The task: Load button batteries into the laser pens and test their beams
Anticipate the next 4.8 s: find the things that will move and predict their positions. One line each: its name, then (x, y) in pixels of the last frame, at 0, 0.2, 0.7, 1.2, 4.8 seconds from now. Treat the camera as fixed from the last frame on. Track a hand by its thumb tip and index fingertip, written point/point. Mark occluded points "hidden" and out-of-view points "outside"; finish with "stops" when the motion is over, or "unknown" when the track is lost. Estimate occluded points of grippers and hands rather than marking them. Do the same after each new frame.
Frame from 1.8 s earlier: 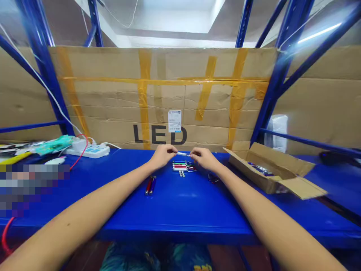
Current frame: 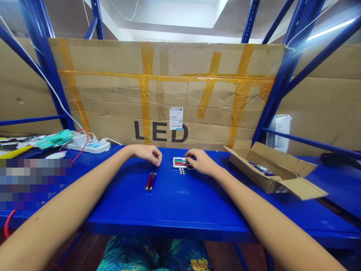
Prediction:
blue-purple laser pen: (153, 181) (153, 181) (156, 183) (185, 169) (193, 160)
small silver end cap: (152, 189) (152, 189) (155, 190) (168, 183) (182, 186)
left hand: (158, 165)/(159, 166) (154, 172)/(153, 171) (159, 173)/(157, 169) (168, 183)/(164, 172) unknown
right hand: (187, 158)/(184, 159) (165, 183)/(155, 178) (160, 189)/(159, 187) (187, 173)/(185, 172) (194, 163)/(190, 163)

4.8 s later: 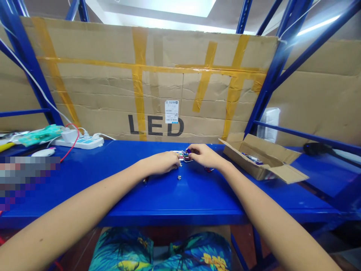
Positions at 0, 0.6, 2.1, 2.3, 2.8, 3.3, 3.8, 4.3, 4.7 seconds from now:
button batteries: (177, 164) (177, 164) (177, 164) (177, 164) (182, 156) (180, 156) (176, 164) (176, 162) (183, 157)
right hand: (190, 155)/(187, 155) (188, 159)/(186, 158) (188, 162)/(184, 162) (187, 163)/(183, 163) (186, 163)/(184, 163) (188, 161)/(184, 160) (189, 162)/(184, 161) (188, 164)/(185, 163) (186, 163)/(183, 163)

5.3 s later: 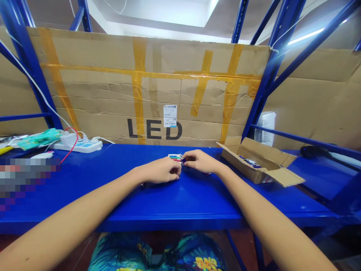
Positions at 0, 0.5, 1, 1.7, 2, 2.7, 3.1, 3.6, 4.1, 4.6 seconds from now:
blue-purple laser pen: (184, 160) (183, 158) (183, 157) (183, 158) (183, 159) (182, 160) (182, 159) (183, 157) (176, 144) (171, 150)
small silver end cap: (178, 178) (178, 157) (178, 156) (179, 157) (179, 158) (178, 160) hidden hidden hidden hidden
small carabiner clip: hidden hidden hidden hidden hidden hidden hidden (205, 171) (204, 170) (190, 162)
left hand: (177, 176)/(178, 177) (177, 159)/(178, 160) (178, 158)/(178, 160) (179, 160)/(178, 162) (178, 161)/(178, 163) (178, 161)/(179, 162) (180, 164)/(181, 165) (179, 159)/(180, 160) (172, 145)/(167, 146) (179, 149)/(176, 150)
right hand: (186, 163)/(182, 164) (185, 160)/(177, 160) (184, 158)/(182, 159) (185, 160)/(183, 162) (183, 161)/(182, 165) (180, 162)/(184, 162) (180, 159)/(185, 168) (186, 148)/(186, 157) (200, 169)/(206, 169) (190, 162)/(191, 163)

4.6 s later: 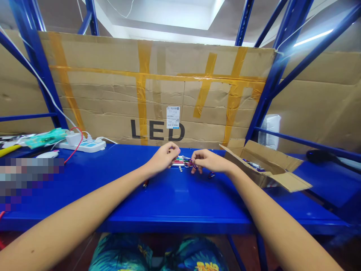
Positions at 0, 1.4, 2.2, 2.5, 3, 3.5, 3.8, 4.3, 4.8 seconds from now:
blue-purple laser pen: (174, 151) (178, 161) (178, 159) (176, 158) (181, 154) (181, 157) (183, 154) (184, 158) (186, 156)
small carabiner clip: (193, 164) (186, 160) (183, 159) (182, 158) (191, 156) hidden hidden hidden hidden
left hand: (181, 150)/(179, 152) (184, 164)/(186, 155) (182, 165)/(183, 161) (181, 162)/(181, 162) (178, 154)/(178, 152) (181, 150)/(179, 153) (164, 134)/(174, 145) (158, 132)/(176, 141) (160, 133)/(177, 143)
right hand: (193, 164)/(193, 165) (185, 160)/(187, 163) (183, 161)/(182, 164) (184, 160)/(183, 162) (191, 156)/(189, 157) (184, 154)/(188, 162) (186, 151)/(191, 160) (183, 156)/(188, 165) (185, 152)/(194, 162)

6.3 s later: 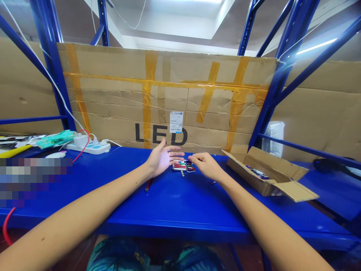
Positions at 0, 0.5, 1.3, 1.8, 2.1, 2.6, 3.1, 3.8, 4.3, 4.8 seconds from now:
blue-purple laser pen: (188, 160) (188, 160) (190, 159) (190, 158) (189, 159) (190, 159) (186, 162) (185, 156) (181, 157) (181, 159)
left hand: (165, 138)/(181, 149) (166, 138)/(181, 149) (166, 138)/(181, 150) (165, 137)/(181, 150) (165, 137)/(181, 149) (166, 138)/(182, 150) (187, 163)/(185, 162) (177, 156)/(179, 154) (176, 156)/(177, 155) (176, 157)/(177, 158)
right hand: (188, 157)/(198, 166) (188, 157)/(197, 165) (189, 155)/(194, 164) (189, 156)/(192, 164) (189, 156)/(190, 164) (189, 157)/(193, 165) (186, 159)/(187, 164) (193, 158)/(193, 157) (189, 157)/(186, 158) (190, 160)/(188, 161)

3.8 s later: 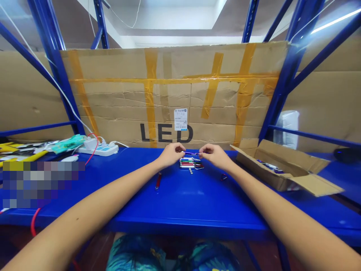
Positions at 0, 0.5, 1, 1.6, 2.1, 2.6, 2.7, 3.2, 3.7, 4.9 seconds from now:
red laser pen: (159, 181) (159, 181) (159, 181) (159, 181) (159, 181) (163, 185) (171, 186) (206, 183) (207, 173) (200, 167)
small silver end cap: (157, 188) (157, 188) (157, 188) (157, 188) (157, 188) (161, 192) (171, 192) (177, 185) (182, 180) (182, 180)
left hand: (183, 154)/(184, 152) (181, 154)/(183, 153) (181, 156)/(183, 156) (183, 155)/(184, 156) (166, 172)/(161, 170) (167, 182)/(165, 181) (174, 182)/(173, 183) (189, 180)/(184, 182) (187, 169)/(188, 172) (192, 162)/(193, 163)
right hand: (199, 155)/(199, 154) (195, 155)/(192, 155) (197, 158)/(194, 159) (198, 155)/(195, 159) (198, 154)/(195, 157) (182, 172)/(187, 175) (180, 179)/(188, 181) (204, 185)/(208, 185) (205, 174)/(207, 173) (197, 170)/(197, 168)

